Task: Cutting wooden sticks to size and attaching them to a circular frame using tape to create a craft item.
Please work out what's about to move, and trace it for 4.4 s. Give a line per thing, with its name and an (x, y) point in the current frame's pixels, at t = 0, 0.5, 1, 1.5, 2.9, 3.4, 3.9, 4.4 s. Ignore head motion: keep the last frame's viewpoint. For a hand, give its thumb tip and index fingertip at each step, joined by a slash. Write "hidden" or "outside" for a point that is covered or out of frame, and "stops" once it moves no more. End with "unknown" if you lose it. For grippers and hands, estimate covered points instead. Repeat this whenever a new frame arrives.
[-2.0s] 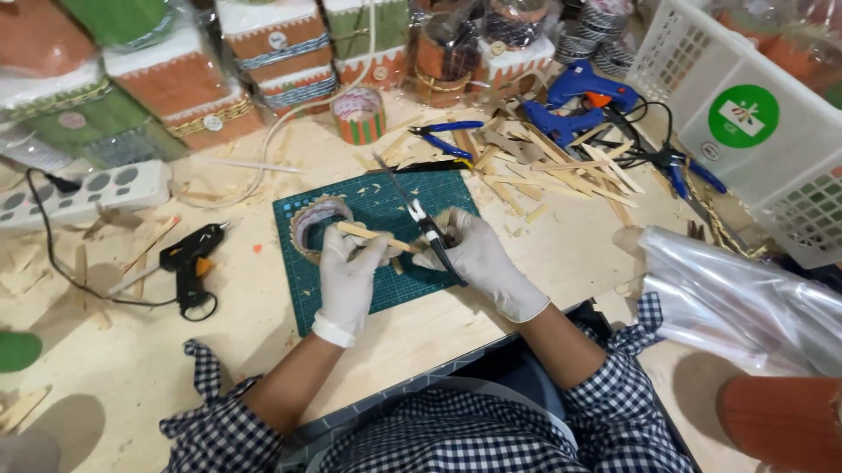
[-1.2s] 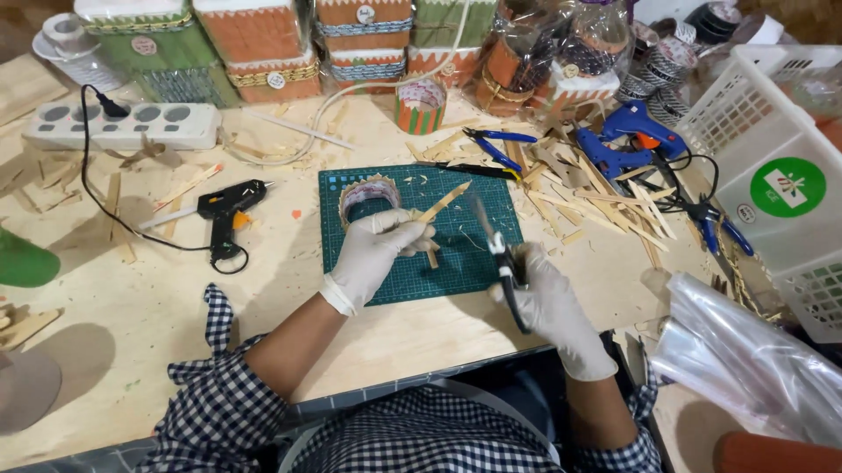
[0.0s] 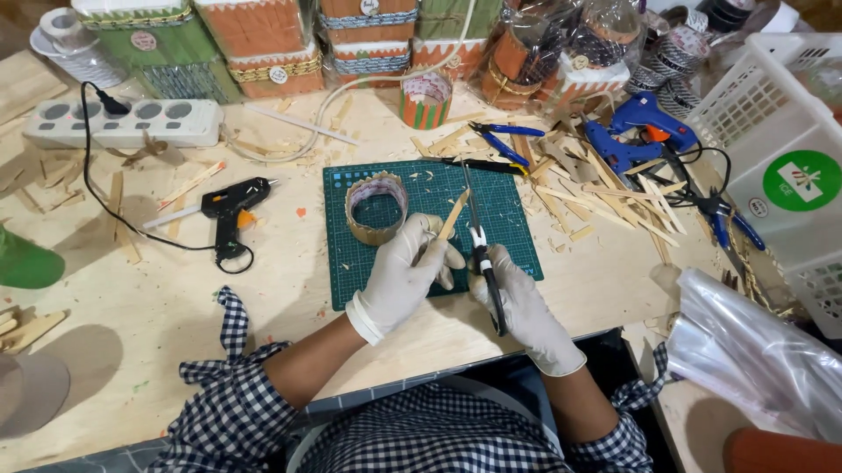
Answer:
pointed wooden stick: (454, 215) (458, 220) (459, 221) (461, 223) (470, 232) (470, 234) stops
left hand: (441, 242)/(448, 234) (448, 248)/(458, 241) (450, 249)/(461, 242) (457, 250)/(467, 243) (465, 262)/(476, 252) (469, 265)/(478, 255) (473, 266)/(482, 256) (476, 270)/(485, 260)
right hand: (466, 274)/(472, 269) (465, 277)/(471, 273) (461, 278)/(463, 272) (465, 279)/(460, 271) (453, 284)/(468, 278) (448, 280)/(470, 282) (478, 298)/(451, 271) (476, 300)/(459, 278)

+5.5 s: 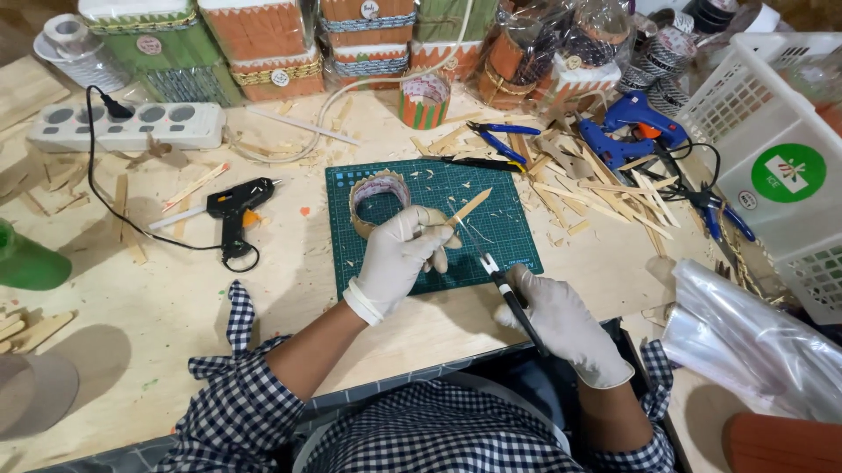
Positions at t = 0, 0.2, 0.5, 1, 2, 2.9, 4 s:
pointed wooden stick: (470, 208) (475, 211) (481, 205) (487, 206) (485, 211) (481, 210) (487, 224)
left hand: (451, 229)/(451, 226) (453, 233)/(453, 230) (439, 214)/(451, 218) (448, 229)/(452, 227) (452, 233)/(459, 234) (452, 227)/(454, 223) (456, 236)/(460, 248)
right hand: (484, 311)/(509, 298) (483, 311)/(508, 297) (481, 302)/(508, 295) (483, 301)/(506, 293) (477, 305)/(502, 298) (475, 300)/(486, 300) (469, 302)/(480, 300)

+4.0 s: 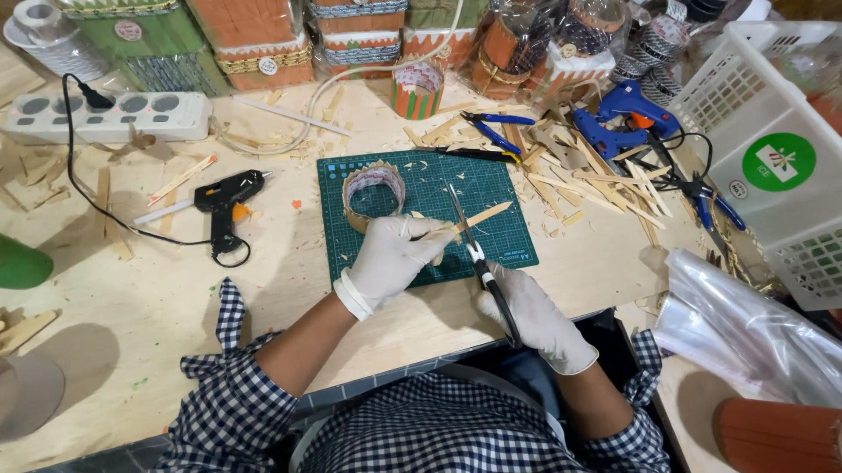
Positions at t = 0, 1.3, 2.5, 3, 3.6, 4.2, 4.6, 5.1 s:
black and white scissors: (476, 255) (477, 252) (540, 178) stops
pointed wooden stick: (484, 215) (484, 214) hidden hidden hidden hidden (357, 136) hidden
left hand: (452, 228)/(457, 240) (461, 227)/(458, 246) (444, 220)/(448, 214) (452, 212)/(449, 199) (284, 166)/(298, 162) (286, 149)/(306, 160) (324, 150)/(319, 148) (157, 153)/(146, 154)
right hand: (466, 295)/(476, 292) (469, 289)/(482, 295) (561, 207)/(574, 185) (453, 208)/(457, 195) (341, 113)/(343, 102) (350, 115)/(349, 105) (368, 143)/(365, 135) (299, 189)/(300, 173)

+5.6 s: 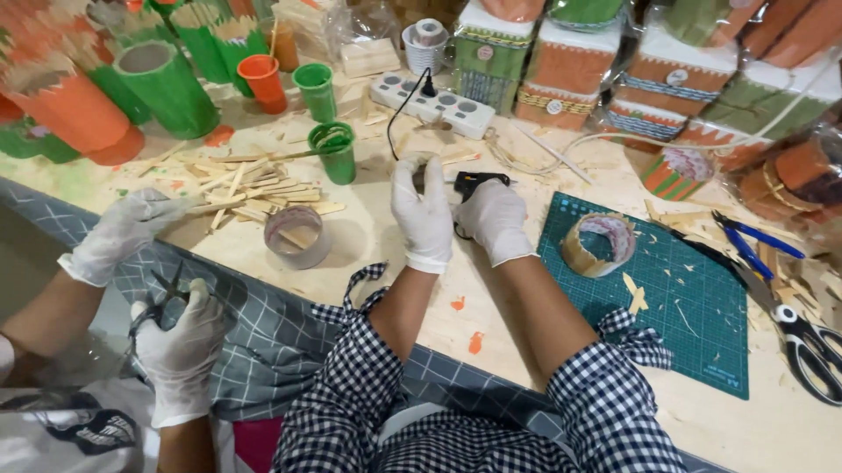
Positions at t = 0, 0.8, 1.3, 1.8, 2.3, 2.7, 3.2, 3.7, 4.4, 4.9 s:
pointed wooden stick: hidden (478, 145) (493, 156) (492, 158) (491, 158) (491, 158) (492, 157) (479, 147) (550, 210) (608, 280)
black hot glue gun: (476, 185) (546, 185) (536, 187) (536, 189) (534, 191) (536, 192) (535, 191) (511, 200) (490, 215) (490, 215)
left hand: (436, 157)/(428, 157) (476, 145)/(466, 141) (489, 150)/(481, 151) (485, 156)/(474, 162) (487, 155)/(480, 157) (486, 155)/(478, 156) (488, 156)/(480, 155) (471, 146)/(466, 150) (537, 193)/(531, 193) (617, 261)/(611, 255)
right hand: (461, 199)/(485, 199) (533, 199)/(527, 197) (531, 200)/(511, 201) (530, 203)/(511, 214) (528, 204)/(511, 219) (527, 205)/(512, 222) (526, 206)/(511, 217) (503, 214)/(509, 210) (580, 222)/(568, 214) (610, 299)/(608, 287)

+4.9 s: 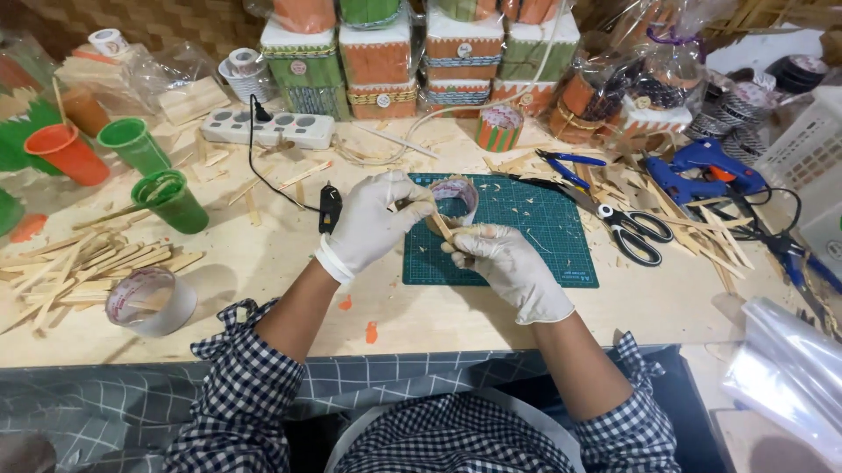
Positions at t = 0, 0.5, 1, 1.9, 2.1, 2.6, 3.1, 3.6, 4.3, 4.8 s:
pointed wooden stick: (441, 226) (540, 187) (473, 182) (452, 190) (452, 191) (452, 195) (453, 198) (454, 200) (459, 202) hidden
circular frame lined with wooden sticks: (453, 204) (454, 205) (456, 196) (452, 192) (453, 190) (453, 191) (454, 194) (453, 192) (455, 187) (442, 187)
left hand: (434, 206)/(429, 203) (450, 243)/(459, 208) (463, 209)/(455, 188) (466, 212)/(456, 201) (465, 207)/(454, 202) (459, 189)/(445, 213) (458, 199)/(447, 217) (455, 203)/(448, 214) (460, 197)/(453, 206) (439, 209)/(445, 199)
right hand: (453, 242)/(449, 233) (543, 207)/(542, 206) (481, 202)/(489, 191) (467, 199)/(469, 191) (469, 202)/(469, 195) (468, 206)/(468, 197) (469, 207)/(468, 198) (473, 213)/(473, 210) (470, 212)/(471, 209) (491, 237)/(497, 227)

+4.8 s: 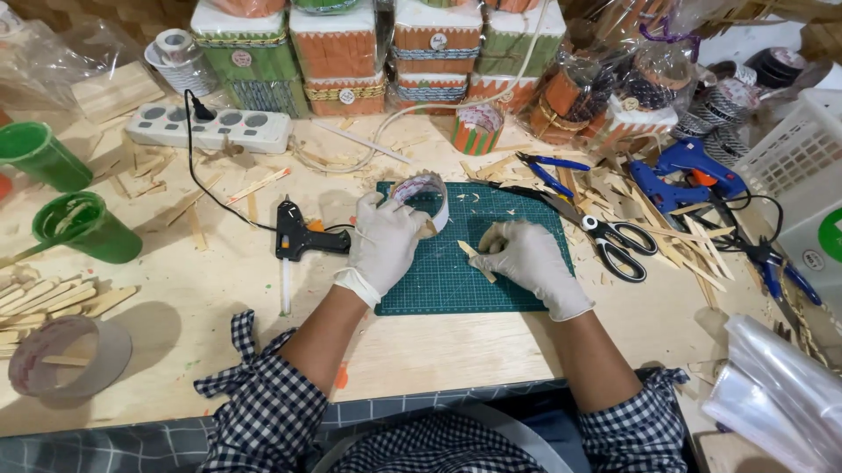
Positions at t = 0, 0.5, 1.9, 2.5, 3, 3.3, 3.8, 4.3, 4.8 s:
black hot glue gun: (299, 235) (299, 235) (299, 235) (301, 237) (326, 196) (357, 181) (372, 173) (370, 179) (354, 193)
short wooden stick piece: (479, 263) (492, 228) (452, 242) (244, 198) (249, 185) (272, 177) (309, 204) (274, 167) (270, 174)
left hand: (415, 230)/(422, 220) (436, 241)/(427, 189) (445, 237)/(440, 231) (253, 160)/(245, 156) (239, 159)/(241, 161) (261, 162)/(261, 160) (310, 190)/(300, 183) (265, 167)/(263, 167) (269, 173)/(264, 172)
right hand: (474, 264)/(480, 251) (493, 238)/(500, 232) (457, 244)/(462, 234) (317, 275)/(316, 235) (317, 217)/(328, 209) (328, 198)/(340, 201) (330, 202)/(342, 188) (346, 194)/(352, 193) (333, 210)/(333, 220)

